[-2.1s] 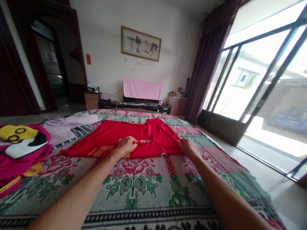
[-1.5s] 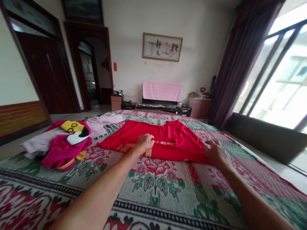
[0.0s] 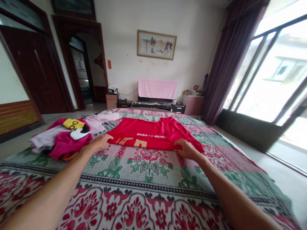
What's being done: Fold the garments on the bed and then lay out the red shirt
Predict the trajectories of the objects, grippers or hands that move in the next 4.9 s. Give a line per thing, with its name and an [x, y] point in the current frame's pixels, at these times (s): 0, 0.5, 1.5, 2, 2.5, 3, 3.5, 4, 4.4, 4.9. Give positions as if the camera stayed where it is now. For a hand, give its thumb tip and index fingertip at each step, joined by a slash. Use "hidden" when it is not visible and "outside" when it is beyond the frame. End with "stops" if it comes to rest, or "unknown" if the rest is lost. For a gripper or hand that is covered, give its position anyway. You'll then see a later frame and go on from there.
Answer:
red T-shirt with gold print: [146, 132] [153, 132] [147, 132] stops
left hand: [106, 143]/[113, 139] [109, 141]/[114, 140] [107, 142]/[111, 138] [106, 140]/[111, 137] [114, 133]/[116, 132] [114, 130]/[115, 130] [114, 130]/[115, 128] [122, 138]/[117, 135] stops
right hand: [180, 150]/[173, 146] [183, 153]/[172, 147] [187, 137]/[182, 133] [179, 138]/[174, 138] [168, 138]/[164, 139] [170, 136]/[166, 137] [168, 136]/[165, 135] [172, 132]/[169, 131] [179, 133]/[176, 130] [173, 131]/[169, 130]

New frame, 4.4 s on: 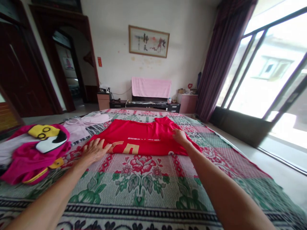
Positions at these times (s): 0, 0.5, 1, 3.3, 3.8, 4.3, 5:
right hand: [174, 134]/[172, 131] [168, 133]/[164, 132] [168, 133]/[165, 129] [176, 146]/[174, 148] [181, 139]/[179, 141] [184, 136]/[182, 140] [191, 132]/[191, 131]

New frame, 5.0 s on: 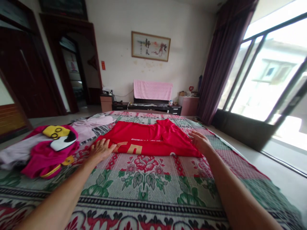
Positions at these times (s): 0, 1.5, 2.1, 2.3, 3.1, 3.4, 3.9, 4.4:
red T-shirt with gold print: [142, 136] [143, 136] [142, 143] [142, 148] [143, 155] stops
left hand: [114, 145]/[108, 140] [98, 145]/[104, 143] [84, 158]/[93, 154] [79, 163]/[89, 163] [103, 143]/[108, 143] [128, 135]/[132, 134] unknown
right hand: [190, 134]/[191, 132] [190, 150]/[183, 150] [200, 161]/[196, 165] [204, 165]/[203, 169] [168, 139]/[164, 140] [163, 138]/[160, 138] stops

